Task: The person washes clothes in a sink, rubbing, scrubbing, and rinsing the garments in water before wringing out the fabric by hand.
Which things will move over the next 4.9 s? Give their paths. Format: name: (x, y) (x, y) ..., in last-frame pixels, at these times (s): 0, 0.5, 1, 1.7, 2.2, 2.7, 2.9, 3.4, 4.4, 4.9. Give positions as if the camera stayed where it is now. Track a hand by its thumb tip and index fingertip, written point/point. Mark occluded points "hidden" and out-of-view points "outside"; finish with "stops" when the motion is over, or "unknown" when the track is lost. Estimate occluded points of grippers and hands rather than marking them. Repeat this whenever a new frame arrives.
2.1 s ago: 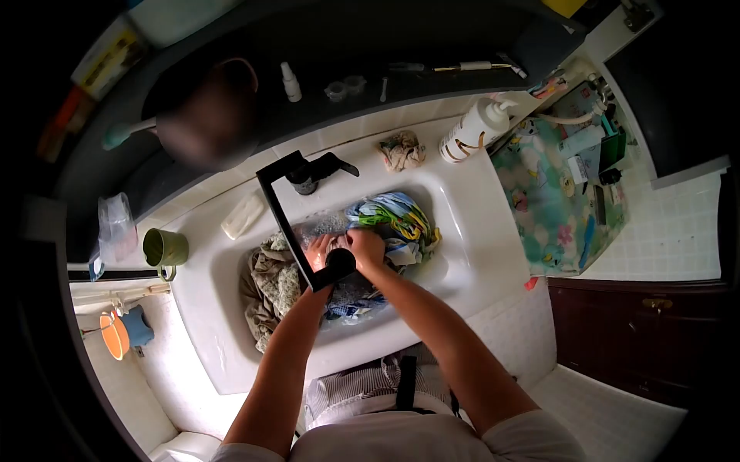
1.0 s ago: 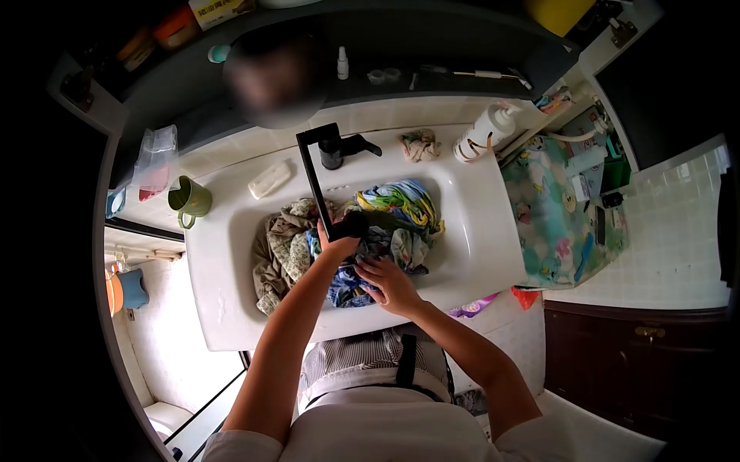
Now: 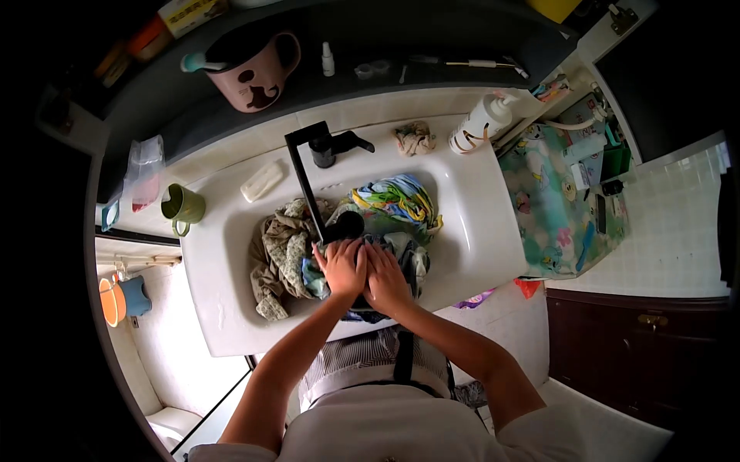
blue, yellow and green patterned cloth: (379, 234) (379, 215) (381, 224) (385, 229) (373, 226) (380, 218) (380, 219) (374, 217) (381, 233) (381, 230)
left hand: (362, 249)/(359, 241) (362, 241)/(352, 230) (351, 236)/(345, 219) (392, 282)/(348, 243) (329, 262)/(317, 242) (354, 231)/(335, 216) (356, 223)/(329, 209) (345, 238)/(337, 226) (327, 254)/(324, 243) (371, 223)/(360, 218)
right hand: (363, 280)/(365, 251) (354, 238)/(358, 229) (368, 234)/(381, 213) (385, 251)/(387, 242) (321, 236)/(322, 222) (357, 240)/(361, 239) (354, 247)/(360, 230) (378, 221)/(396, 213) (334, 263)/(354, 264) (403, 214)/(397, 216)

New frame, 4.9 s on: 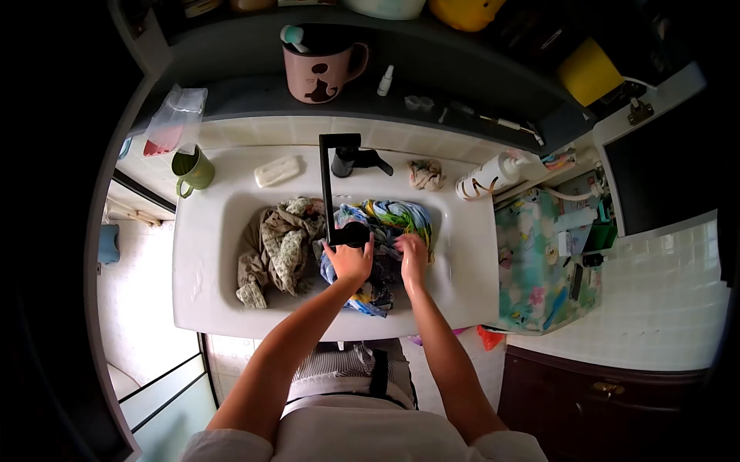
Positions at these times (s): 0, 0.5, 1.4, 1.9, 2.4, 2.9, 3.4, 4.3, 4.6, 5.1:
left hand: (371, 239)/(361, 233) (325, 247)/(322, 250) (328, 262)/(321, 250) (352, 242)/(344, 223) (361, 247)/(354, 243) (349, 267)/(347, 264) (340, 256)/(337, 249) (359, 281)/(339, 250) (373, 286)/(351, 254) (353, 246)/(348, 234)
right hand: (403, 239)/(396, 239) (340, 259)/(349, 267) (319, 234)/(327, 220) (370, 309)/(366, 305) (369, 231)/(379, 238) (355, 284)/(360, 289) (359, 248)/(356, 253) (392, 250)/(399, 244) (371, 248)/(381, 243) (378, 231)/(386, 239)

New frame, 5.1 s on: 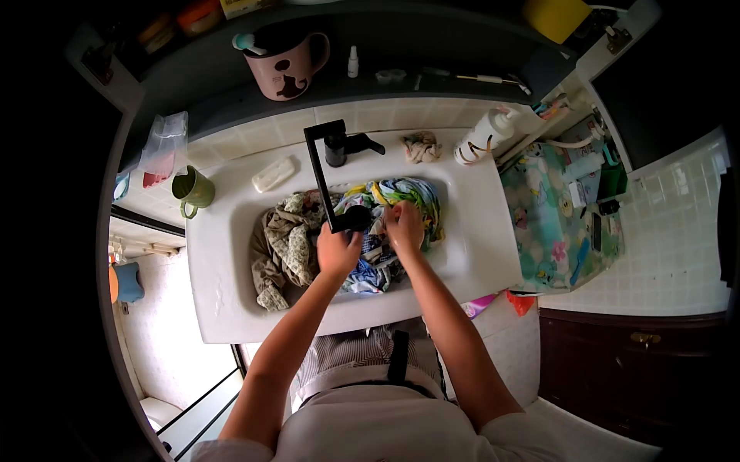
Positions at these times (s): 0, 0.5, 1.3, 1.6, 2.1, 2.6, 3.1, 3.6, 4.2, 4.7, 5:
left hand: (358, 231)/(352, 220) (352, 253)/(351, 242) (355, 227)/(351, 216) (357, 256)/(351, 252) (346, 228)/(342, 210) (377, 250)/(368, 245) (355, 249)/(353, 259) (358, 238)/(353, 238) (371, 269)/(349, 237) (377, 290)/(371, 266) (345, 300)/(337, 291)
right hand: (382, 211)/(392, 218) (355, 251)/(364, 257) (358, 214)/(370, 225) (357, 218)/(367, 218) (367, 260)/(374, 263) (382, 213)/(388, 220) (369, 259)/(374, 260) (362, 235)/(367, 233) (391, 251)/(417, 240) (353, 264)/(363, 260) (331, 269)/(338, 257)

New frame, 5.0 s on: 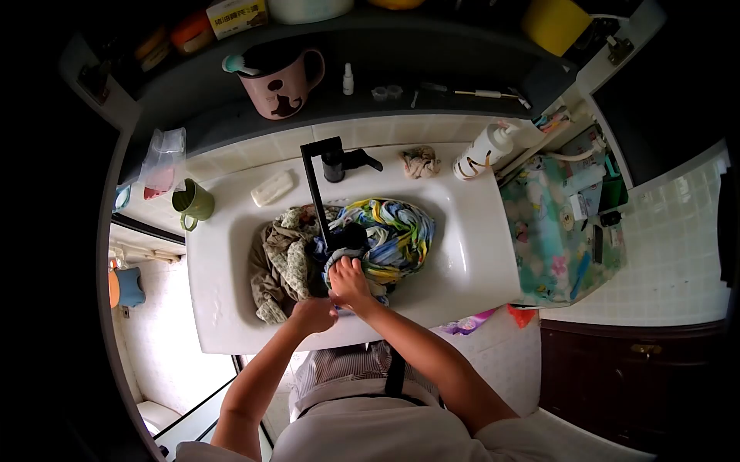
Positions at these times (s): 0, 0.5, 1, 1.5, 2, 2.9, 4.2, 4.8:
left hand: (342, 315)/(334, 306) (370, 255)/(366, 243) (347, 256)/(342, 250) (349, 239)/(344, 236) (335, 246)/(324, 235) (373, 306)/(361, 292) (356, 287)/(361, 285) (356, 253)/(358, 245)
right hand: (328, 285)/(336, 273) (384, 292)/(379, 268) (362, 252)/(367, 254) (356, 245)/(361, 248) (372, 258)/(377, 257) (364, 263)/(372, 265) (375, 228)/(388, 225) (357, 272)/(358, 252)

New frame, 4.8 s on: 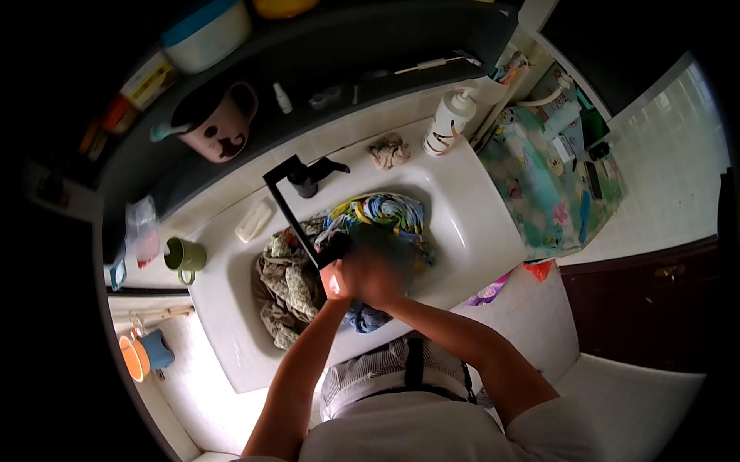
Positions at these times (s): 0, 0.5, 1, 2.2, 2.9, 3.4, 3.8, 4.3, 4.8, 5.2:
left hand: (349, 260)/(349, 251) (351, 247)/(343, 239) (362, 275)/(351, 255) (382, 290)/(375, 276) (380, 266)/(372, 251) (361, 268)/(355, 255) (362, 255)/(356, 239) (356, 290)/(343, 270) (371, 317)/(352, 291) (373, 319)/(363, 315)
right hand: (357, 278)/(352, 258) (352, 255)/(350, 245) (332, 241)/(351, 233) (367, 235)/(378, 227) (391, 322)/(390, 318) (364, 249)/(370, 250) (360, 243)/(366, 240) (366, 242)/(372, 226) (350, 247)/(359, 237) (342, 238)/(354, 238)

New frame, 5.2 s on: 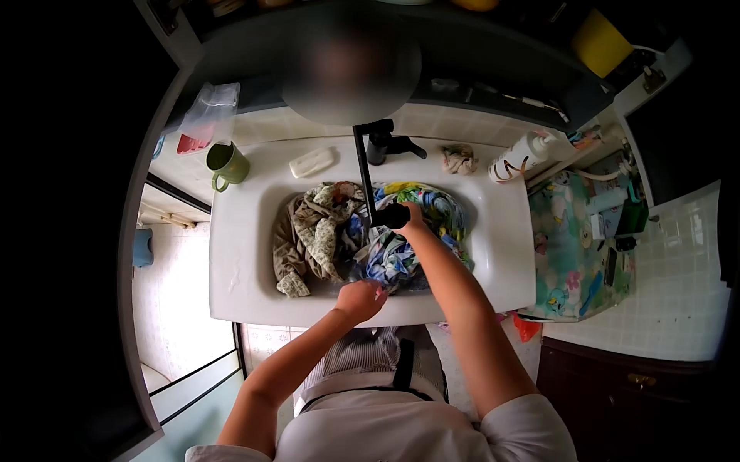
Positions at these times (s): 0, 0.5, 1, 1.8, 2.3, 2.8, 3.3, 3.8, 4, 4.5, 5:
left hand: (387, 298)/(377, 291) (386, 293)/(387, 280) (399, 242)/(388, 241) (381, 236)/(376, 226) (383, 248)/(373, 230) (401, 272)/(379, 240) (367, 280)/(365, 277) (394, 237)/(388, 231) (387, 233)/(381, 237) (363, 234)/(359, 227) (387, 231)/(377, 224)
right hand: (385, 215)/(395, 219) (397, 292)/(402, 290) (381, 289)/(384, 290) (392, 228)/(394, 228) (427, 258)/(441, 271) (424, 253)/(423, 255) (367, 262)/(377, 260) (403, 253)/(411, 245) (414, 247)/(420, 235) (421, 235)/(429, 235) (396, 237)/(401, 231)

